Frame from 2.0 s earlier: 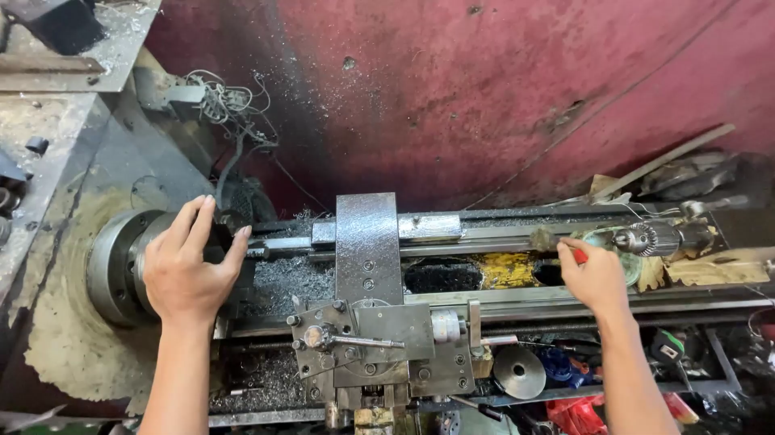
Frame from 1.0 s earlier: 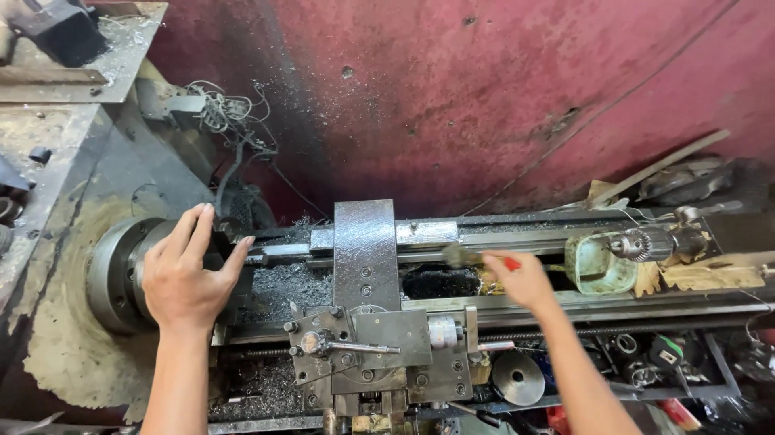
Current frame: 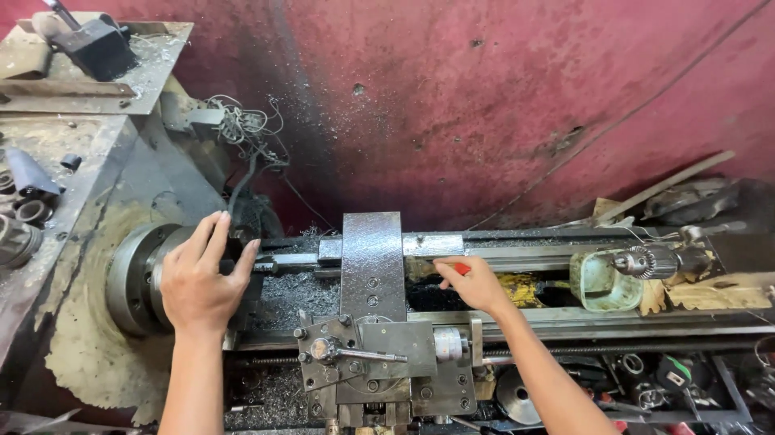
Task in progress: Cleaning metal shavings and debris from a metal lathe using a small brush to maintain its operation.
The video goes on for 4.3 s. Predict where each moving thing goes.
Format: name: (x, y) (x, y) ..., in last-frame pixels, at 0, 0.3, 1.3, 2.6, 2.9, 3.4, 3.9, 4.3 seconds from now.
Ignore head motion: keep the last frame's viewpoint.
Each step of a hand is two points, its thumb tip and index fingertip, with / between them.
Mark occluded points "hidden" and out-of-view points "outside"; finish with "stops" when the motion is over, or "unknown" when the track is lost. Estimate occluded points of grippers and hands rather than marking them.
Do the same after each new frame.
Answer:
small red-handled brush: (437, 268) (481, 272) (491, 237) (497, 243) (502, 244) (511, 246) (494, 234) (498, 244)
right hand: (439, 267)/(432, 263) (487, 270)/(482, 266) (492, 233)/(490, 236) (501, 241)/(498, 242) (537, 237)/(542, 250) (509, 251)/(512, 265) (496, 229)/(494, 233) (502, 241)/(501, 242)

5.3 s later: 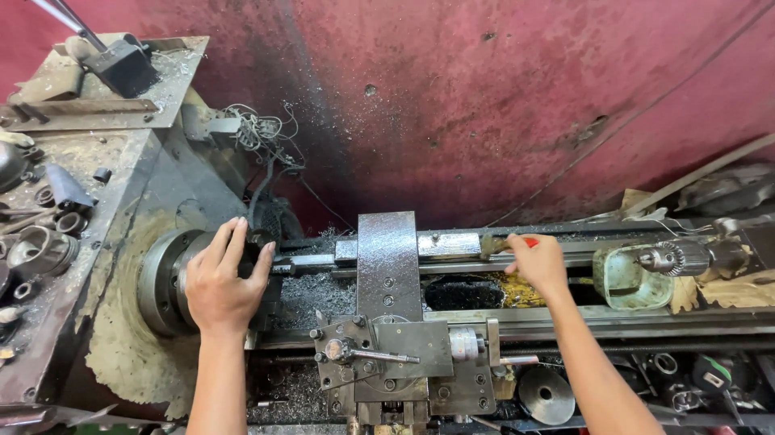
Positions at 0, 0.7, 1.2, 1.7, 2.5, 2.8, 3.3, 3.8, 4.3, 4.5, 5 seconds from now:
small red-handled brush: (507, 244) (464, 253) (538, 250) (529, 249) (554, 239) (548, 238) (514, 243) (513, 239) (511, 236) (544, 238) (517, 240)
right hand: (507, 240)/(506, 245) (461, 245)/(458, 249) (553, 247)/(546, 250) (527, 251)/(525, 250) (552, 237)/(556, 240) (552, 234)/(553, 235) (519, 239)/(515, 239) (586, 233)/(588, 240) (512, 231)/(511, 236) (544, 233)/(546, 237) (518, 232)/(527, 232)

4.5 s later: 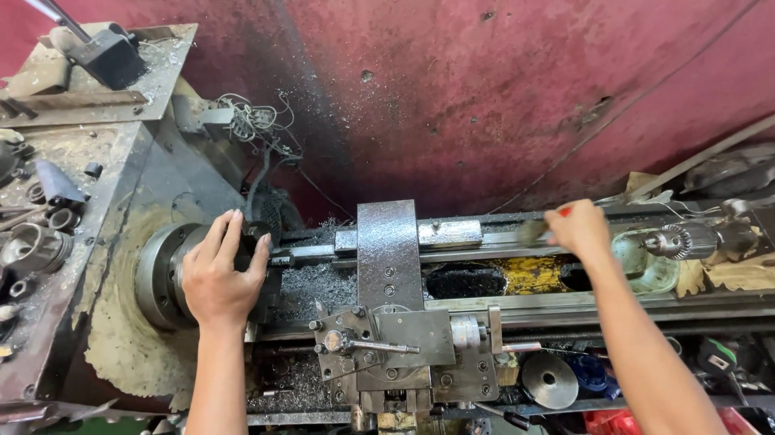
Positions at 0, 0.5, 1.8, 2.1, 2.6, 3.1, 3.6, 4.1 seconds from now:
small red-handled brush: (545, 225) (518, 227) (545, 226) (537, 220) (551, 222) (564, 224) (524, 254) (555, 264)
right hand: (545, 220)/(547, 224) (518, 219)/(528, 219) (546, 226)/(549, 228) (543, 214)/(541, 215) (587, 217)/(591, 227) (569, 219)/(574, 222) (525, 252)/(524, 253) (542, 265)/(542, 261)

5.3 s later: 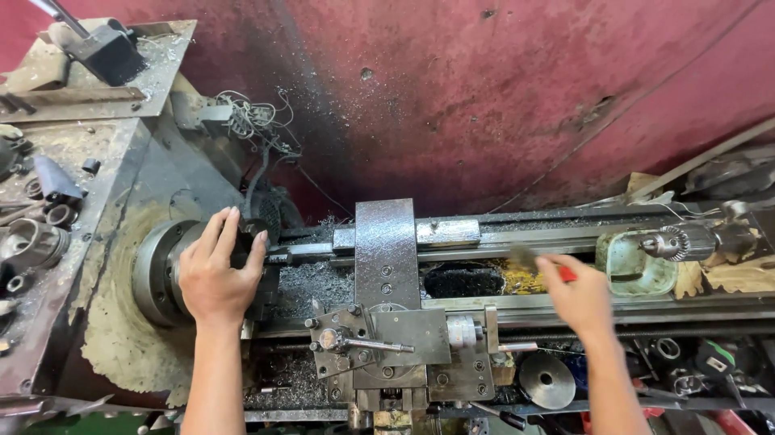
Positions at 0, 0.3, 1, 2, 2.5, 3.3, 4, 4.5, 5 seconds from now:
small red-handled brush: (541, 265) (468, 260) (568, 259) (552, 254) (515, 256) (549, 265) (461, 278) (505, 282) (546, 289)
right hand: (531, 265)/(531, 260) (469, 260)/(467, 254) (564, 255)/(567, 248) (551, 248)/(553, 249) (516, 258)/(514, 252) (547, 265)/(545, 260) (464, 273)/(460, 274) (505, 273)/(505, 271) (551, 280)/(547, 280)

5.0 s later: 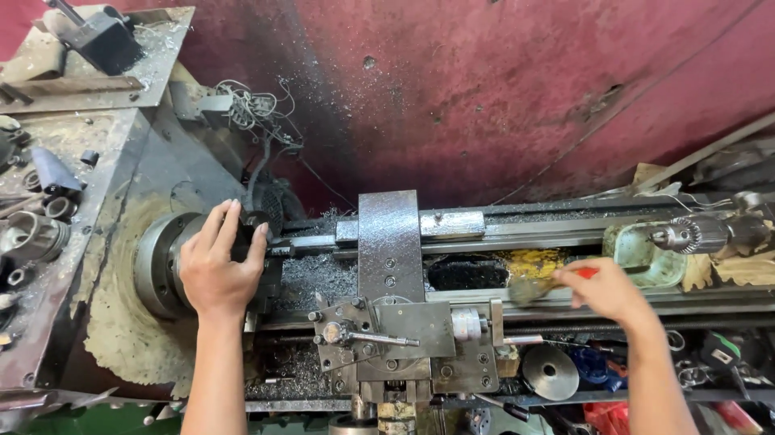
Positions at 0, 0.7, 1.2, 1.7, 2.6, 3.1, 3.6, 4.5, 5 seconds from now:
small red-handled brush: (552, 283) (535, 284) (468, 278) (549, 279) (470, 273) (549, 276) (528, 280) (626, 296) (541, 303)
right hand: (557, 273)/(553, 274) (539, 278)/(535, 279) (470, 273)/(466, 273) (547, 268)/(554, 263) (472, 269)/(468, 271) (551, 270)/(547, 270) (533, 275)/(531, 274) (620, 289)/(629, 288) (537, 294)/(539, 291)

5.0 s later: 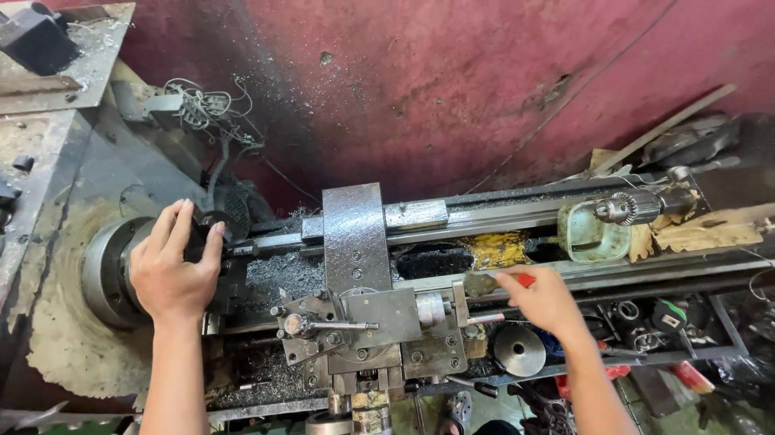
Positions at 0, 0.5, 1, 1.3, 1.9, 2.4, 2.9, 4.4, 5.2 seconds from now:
small red-handled brush: (499, 283) (550, 275) (515, 285) (582, 271) (489, 269) (565, 264) (435, 260) (534, 265) (449, 266)
right hand: (494, 273)/(498, 272) (546, 278)/(550, 275) (516, 282)/(516, 276) (581, 265)/(585, 267) (492, 261)/(500, 290) (560, 258)/(569, 265) (440, 250)/(437, 252) (535, 253)/(533, 266) (449, 259)/(449, 263)

